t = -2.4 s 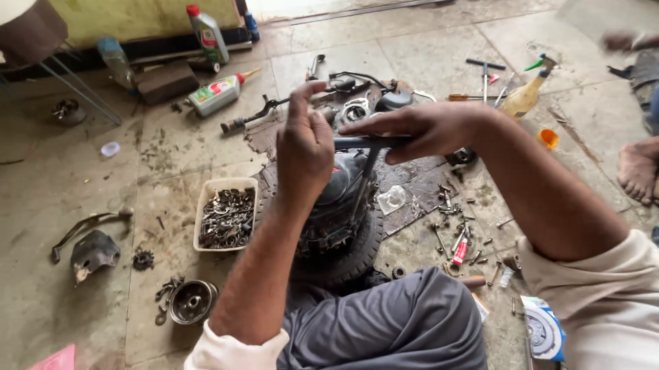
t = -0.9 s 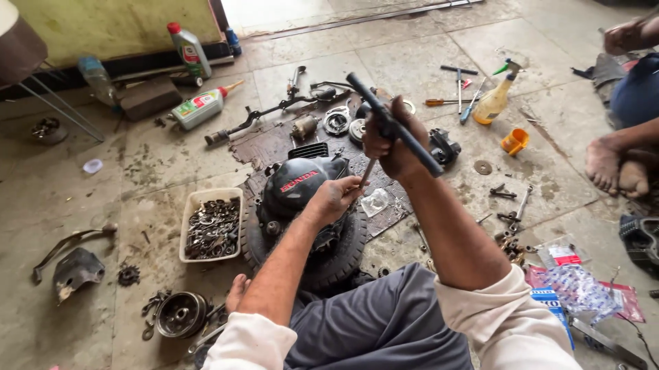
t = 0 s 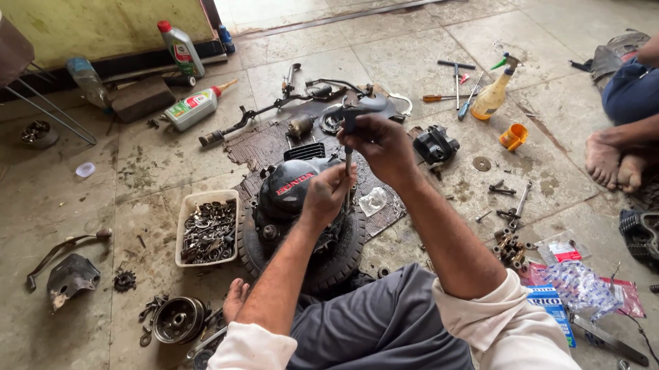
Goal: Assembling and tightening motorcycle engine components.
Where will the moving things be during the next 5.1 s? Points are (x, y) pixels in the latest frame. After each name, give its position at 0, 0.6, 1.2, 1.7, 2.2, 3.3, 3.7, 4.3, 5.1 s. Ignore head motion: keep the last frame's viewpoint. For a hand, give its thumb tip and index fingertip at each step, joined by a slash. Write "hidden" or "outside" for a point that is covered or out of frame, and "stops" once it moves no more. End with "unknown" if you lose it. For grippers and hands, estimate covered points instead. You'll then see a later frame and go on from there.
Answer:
T-handle socket wrench: (349, 139) (358, 136) (356, 134) (355, 136) (357, 133) (346, 143) (343, 148) (362, 133) (440, 124)
left hand: (355, 179)/(357, 171) (354, 162)/(354, 161) (358, 165)/(353, 165) (353, 165)/(353, 165) (355, 164)/(354, 161) (355, 171)/(350, 168) (304, 143)/(308, 129) (365, 116)/(342, 135) (296, 141)/(267, 117)
right hand: (347, 136)/(343, 130) (346, 149)/(354, 120) (344, 154)/(345, 115) (352, 149)/(343, 126) (349, 148)/(350, 132) (348, 149)/(328, 116) (339, 143)/(350, 118) (361, 120)/(366, 115) (428, 116)/(456, 124)

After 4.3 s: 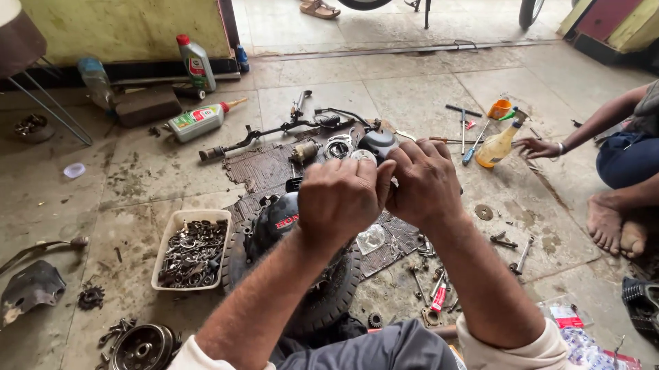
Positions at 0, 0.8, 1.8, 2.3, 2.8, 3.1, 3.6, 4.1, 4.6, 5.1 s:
T-handle socket wrench: (387, 181) (468, 180) outside outside outside hidden hidden hidden hidden hidden
black Honda motorcycle engine: (293, 236) (293, 236) (344, 256) (359, 254) (354, 246) (362, 242) (361, 236) (361, 234) (362, 235) (364, 240)
steel bolt: hidden hidden hidden hidden hidden hidden hidden hidden (469, 276) (445, 261)
left hand: (392, 164)/(364, 180) (310, 173)/(282, 145) (359, 257)/(326, 234) (358, 258)/(329, 235) (358, 266)/(329, 240) (362, 265)/(335, 241) (357, 262)/(330, 239) (356, 262)/(331, 238) stops
right hand: (384, 165)/(389, 160) (454, 169)/(481, 180) outside outside (476, 320)/(480, 318) (470, 302)/(471, 300) (470, 306)/(469, 301) (443, 291)/(450, 290) (460, 280)/(468, 283) (446, 260)/(448, 262)

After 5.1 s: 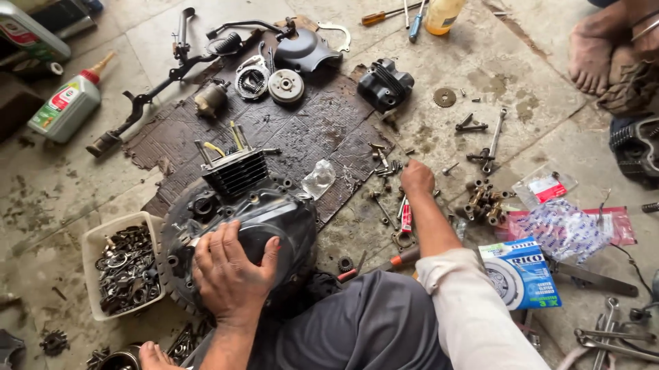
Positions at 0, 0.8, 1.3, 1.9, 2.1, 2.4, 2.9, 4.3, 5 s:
black Honda motorcycle engine: (245, 231) (248, 233) (249, 232) (246, 223) (248, 226) (247, 226) (246, 234) (245, 226) (248, 215)
steel bolt: (404, 168) (320, 222) (320, 223) hidden hidden hidden hidden hidden hidden
steel bolt: hidden hidden (389, 175) (387, 173) (388, 170) (394, 171) (319, 202) hidden hidden
right hand: (404, 167)/(408, 167) (326, 227)/(324, 220) (325, 229)/(325, 222) (401, 176)/(394, 172) (396, 174)/(392, 172) (395, 172)/(399, 171) (331, 201)/(333, 201) (439, 208)/(437, 202) (446, 209)/(452, 200)

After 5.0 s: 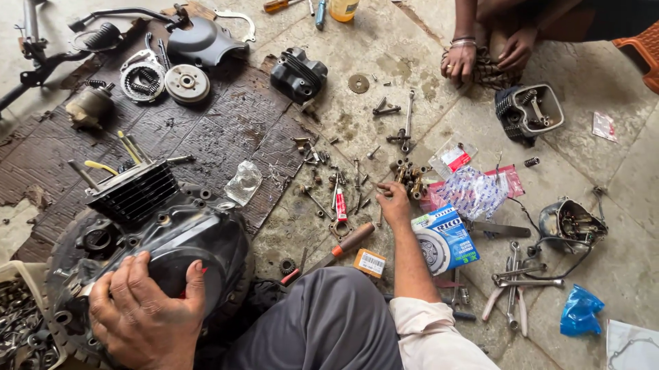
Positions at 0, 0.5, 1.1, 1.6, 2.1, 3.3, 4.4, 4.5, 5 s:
black Honda motorcycle engine: (160, 255) (160, 253) (154, 267) (163, 271) (159, 279) (165, 258) (166, 255) (168, 254) (168, 248)
steel bolt: (356, 170) (358, 171) (341, 163) (215, 209) (210, 210) hidden hidden hidden hidden
steel bolt: hidden hidden hidden hidden hidden hidden hidden (351, 165) (387, 200)
right hand: (378, 194)/(382, 185) (359, 185)/(358, 180) (339, 168)/(341, 165) (221, 210)/(226, 207) (216, 214)/(216, 206) (368, 189)/(367, 183) (340, 170)/(342, 159) (347, 172)/(349, 161) (386, 205)/(390, 191)

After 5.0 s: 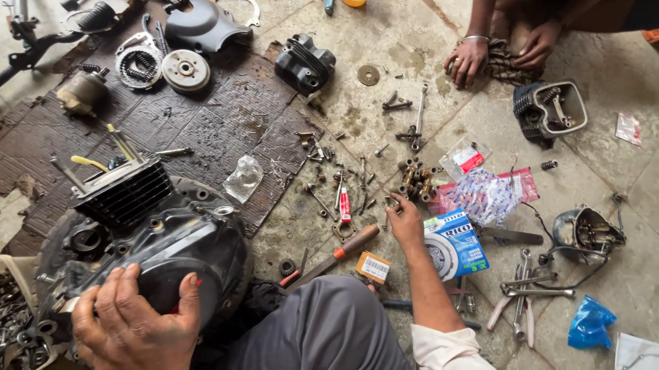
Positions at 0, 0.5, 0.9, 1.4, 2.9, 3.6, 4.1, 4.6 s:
black Honda motorcycle engine: (152, 257) (156, 249) (154, 252) (149, 270) (138, 277) (150, 256) (139, 275) (129, 286)
steel bolt: (389, 203) (390, 203) (387, 206) hidden (165, 220) hidden hidden hidden
steel bolt: hidden hidden hidden hidden hidden (376, 169) (292, 145) (143, 242)
left hand: (188, 279)/(136, 286) (187, 284)/(134, 284) (185, 290)/(130, 286) (193, 276)/(130, 277) (193, 272)/(139, 281) (197, 261)/(144, 271) (196, 269)/(146, 274) (202, 276)/(150, 280)
right hand: (388, 209)/(393, 194) (390, 214)/(395, 198) (387, 215)/(390, 205) (365, 192)/(369, 191) (175, 229)/(176, 220) (374, 173)/(377, 173) (300, 151)/(297, 143) (157, 246)/(147, 237)

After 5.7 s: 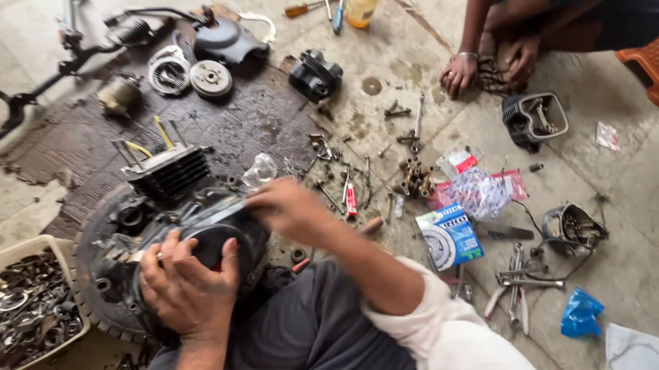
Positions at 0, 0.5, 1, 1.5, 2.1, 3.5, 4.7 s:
black Honda motorcycle engine: (185, 231) (203, 220) (206, 215) (203, 217) (199, 211) (201, 208) (190, 230)
long steel bolt: (389, 207) (389, 207) (389, 207) (389, 207) (389, 207) (411, 230) (149, 282)
left hand: (230, 238)/(187, 243) (236, 231)/(195, 241) (234, 231)/(194, 243) (236, 231)/(197, 240) (234, 230)/(193, 243) (224, 227)/(189, 227) (249, 196)/(221, 187)
right hand: (266, 211)/(249, 204) (403, 218)/(401, 213) (391, 217)/(389, 213) (369, 204)/(368, 199) (337, 243)/(337, 241) (414, 242)/(410, 236) (126, 302)/(119, 301)

